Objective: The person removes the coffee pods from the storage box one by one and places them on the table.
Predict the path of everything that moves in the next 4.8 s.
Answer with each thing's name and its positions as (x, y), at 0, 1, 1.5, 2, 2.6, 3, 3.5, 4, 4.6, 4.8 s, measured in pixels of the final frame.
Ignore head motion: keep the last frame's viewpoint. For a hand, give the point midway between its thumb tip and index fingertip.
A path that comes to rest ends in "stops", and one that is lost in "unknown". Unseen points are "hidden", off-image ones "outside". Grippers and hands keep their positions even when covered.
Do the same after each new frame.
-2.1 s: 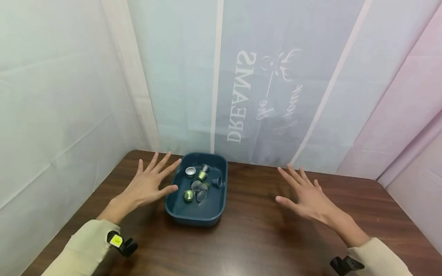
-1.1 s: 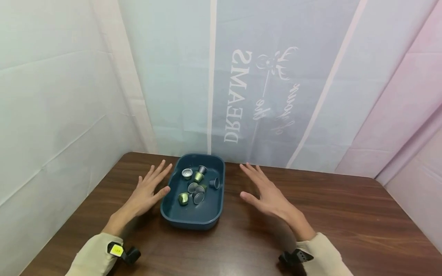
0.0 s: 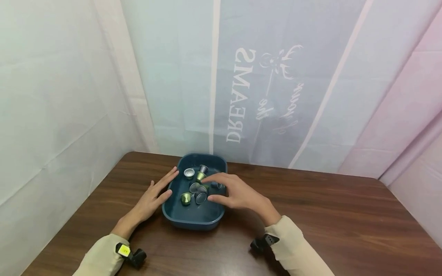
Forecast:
dark coffee pod: (200, 198) (200, 198) (196, 199) (194, 201) (195, 202) (195, 203) (196, 197) (206, 182) (223, 170) (229, 166)
right hand: (207, 192) (201, 194) (200, 198) (196, 202) (195, 205) (196, 206) (196, 200) (206, 184) (224, 172) (231, 169)

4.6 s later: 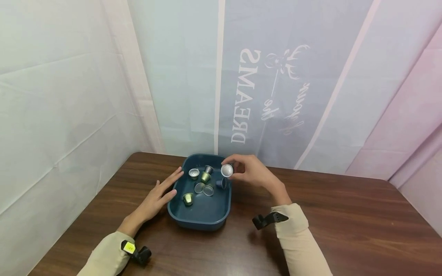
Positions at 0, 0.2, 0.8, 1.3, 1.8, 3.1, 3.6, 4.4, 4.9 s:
dark coffee pod: (227, 170) (234, 167) (246, 165) (248, 169) (248, 174) stops
right hand: (229, 173) (236, 170) (248, 167) (250, 172) (250, 176) (251, 176) (253, 174) (251, 162) (237, 164)

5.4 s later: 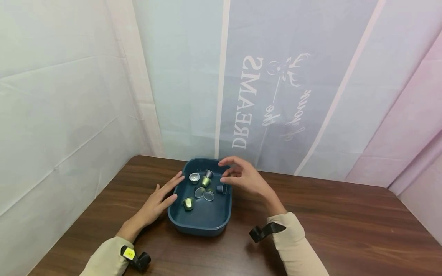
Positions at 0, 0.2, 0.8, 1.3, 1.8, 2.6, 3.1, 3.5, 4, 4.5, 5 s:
green coffee pod: (189, 204) (189, 204) (189, 204) (189, 204) (189, 204) (186, 205) (186, 206) (187, 208) (188, 201) (198, 191) (210, 177)
right hand: (224, 173) (217, 177) (199, 186) (191, 193) (187, 198) (188, 203) (186, 208) (186, 210) (190, 205) (199, 193) (213, 180)

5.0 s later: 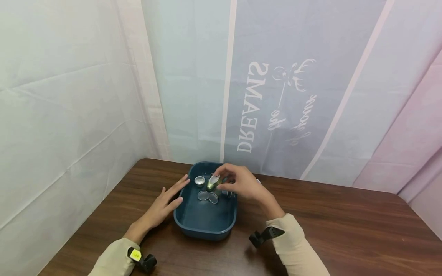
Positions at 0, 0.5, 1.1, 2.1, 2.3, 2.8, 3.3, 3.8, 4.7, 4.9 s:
green coffee pod: (215, 180) (228, 174) (248, 171) (269, 177) (269, 179) (268, 184) stops
right hand: (219, 184) (231, 178) (252, 176) (273, 181) (274, 183) (272, 187) (271, 189) (272, 189) (275, 183) (274, 179)

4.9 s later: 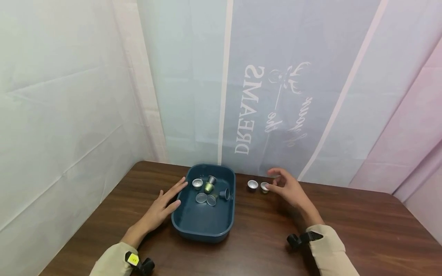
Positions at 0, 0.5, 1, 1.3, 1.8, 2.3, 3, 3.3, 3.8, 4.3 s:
green coffee pod: (211, 200) (211, 200) (211, 200) (211, 200) (211, 200) (211, 200) (208, 204) (206, 207) (206, 208) (210, 198)
right hand: (271, 180) (251, 180) (226, 190) (219, 196) (217, 199) (214, 196) (210, 206) (207, 211) (207, 212) (212, 203)

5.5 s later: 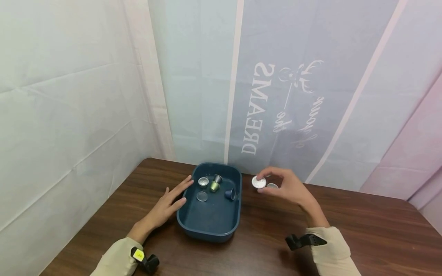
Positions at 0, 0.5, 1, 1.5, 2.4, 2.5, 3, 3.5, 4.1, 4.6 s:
green coffee pod: (259, 182) (272, 183) (281, 183) (286, 185) (286, 190) (286, 190) (286, 190) (285, 190) (284, 190) hidden
right hand: (263, 188) (277, 187) (285, 187) (289, 188) (290, 193) (289, 194) (289, 195) (290, 192) (291, 186) (270, 182)

